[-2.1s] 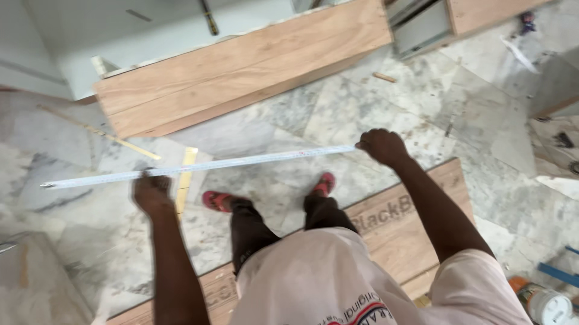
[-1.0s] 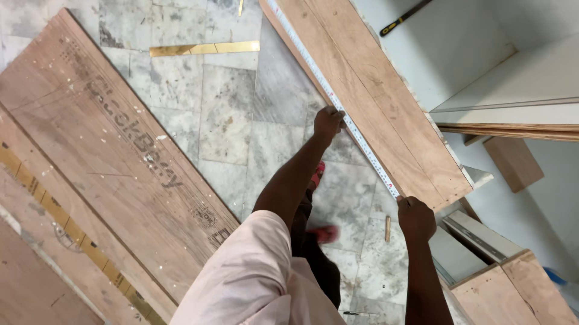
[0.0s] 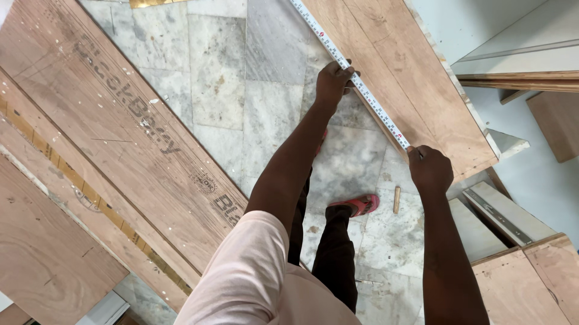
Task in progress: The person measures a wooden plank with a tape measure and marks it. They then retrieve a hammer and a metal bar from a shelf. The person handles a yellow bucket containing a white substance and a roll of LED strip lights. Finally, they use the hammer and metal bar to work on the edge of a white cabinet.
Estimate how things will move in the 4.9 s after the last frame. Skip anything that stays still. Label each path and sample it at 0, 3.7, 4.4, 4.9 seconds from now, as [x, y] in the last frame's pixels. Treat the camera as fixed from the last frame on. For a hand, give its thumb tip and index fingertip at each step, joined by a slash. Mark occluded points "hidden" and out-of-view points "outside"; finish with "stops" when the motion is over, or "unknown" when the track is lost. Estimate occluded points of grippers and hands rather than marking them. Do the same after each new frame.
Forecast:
blue and white tape measure: [413, 151] [435, 217] [436, 213] [438, 205]
left hand: [351, 68]/[351, 62] [399, 150]/[389, 156] stops

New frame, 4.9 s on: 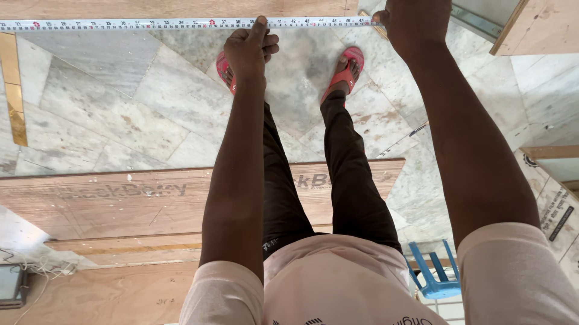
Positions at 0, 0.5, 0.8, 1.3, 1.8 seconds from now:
blue and white tape measure: [378, 19] [381, 18] [380, 18] [381, 20] outside
left hand: [262, 17]/[264, 36] [262, 15]/[265, 33] [263, 16]/[265, 34] [263, 16]/[267, 33] outside/[242, 6]
right hand: [375, 20]/[395, 19] [376, 21]/[397, 19] [376, 18]/[398, 19] [376, 17]/[398, 22] outside

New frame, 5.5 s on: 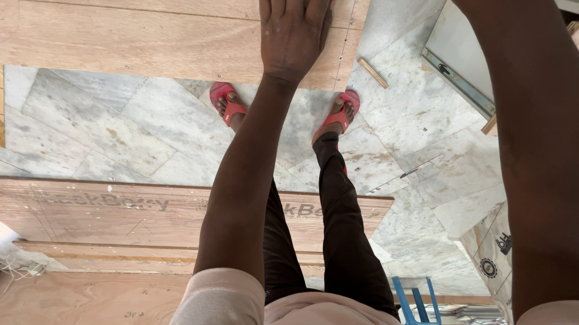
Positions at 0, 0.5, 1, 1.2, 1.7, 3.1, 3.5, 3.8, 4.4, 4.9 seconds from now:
blue and white tape measure: hidden hidden hidden [362, 62] [170, 188] outside outside outside outside outside

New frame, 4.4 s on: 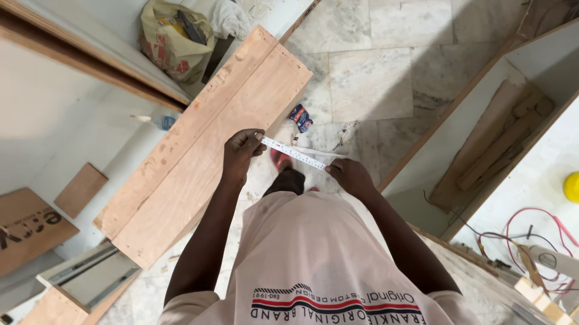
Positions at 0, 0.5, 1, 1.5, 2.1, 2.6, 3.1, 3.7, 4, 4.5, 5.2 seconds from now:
blue and white tape measure: [330, 169] [357, 130] [331, 74] [323, 57] [297, 67] [250, 136] [169, 220] outside outside outside [23, 304]
left hand: [258, 135]/[262, 133] [317, 59]/[320, 55] [333, 79]/[336, 71] [329, 73]/[321, 42] [304, 74]/[284, 59] [258, 141]/[237, 136] [197, 230]/[185, 223] [92, 239]/[94, 230] [1, 219]/outside [74, 203]/[69, 188] [15, 313]/[14, 299]
right hand: [327, 168]/[334, 172] [353, 131]/[357, 138] [341, 59]/[341, 73] [321, 55]/[327, 44] [295, 63]/[286, 63] [240, 129]/[251, 136] [177, 232]/[159, 218] outside outside outside [54, 301]/outside

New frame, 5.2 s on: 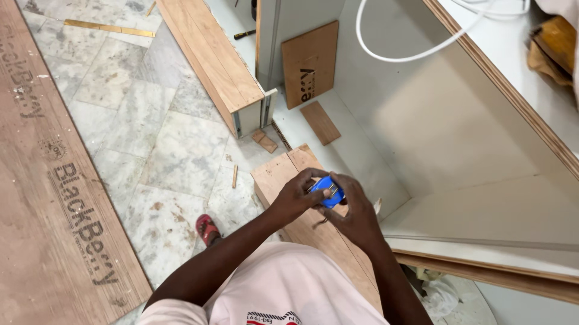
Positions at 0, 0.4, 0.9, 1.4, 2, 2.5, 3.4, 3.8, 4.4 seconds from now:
blue and white tape measure: [327, 191] [221, 144] [104, 60] outside outside outside outside outside outside
left hand: [328, 192]/[328, 176] [220, 146]/[221, 135] [99, 63]/[101, 51] outside outside outside outside outside outside
right hand: [320, 210]/[333, 175] [213, 160]/[227, 130] [102, 69]/[111, 55] outside outside outside outside outside outside

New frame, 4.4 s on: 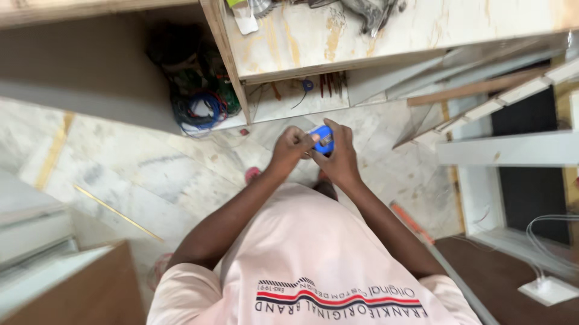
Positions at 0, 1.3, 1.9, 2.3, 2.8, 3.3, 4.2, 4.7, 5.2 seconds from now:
blue and white tape measure: [321, 140] outside [301, 109] [275, 179] [248, 183] [213, 129] [198, 126] stops
left hand: [315, 136]/[306, 139] [287, 102]/[283, 106] [308, 124]/[304, 120] [294, 172]/[294, 167] [271, 187]/[271, 187] [289, 171]/[292, 167] [276, 189]/[258, 192] [223, 275]/[226, 241] [244, 176]/[241, 179]
right hand: [312, 153]/[328, 120] outside [322, 136]/[299, 112] [311, 174]/[298, 160] [274, 174]/[274, 168] [229, 99]/[230, 99] [249, 189]/[256, 204] [256, 249]/[233, 245] [272, 156]/[266, 150]

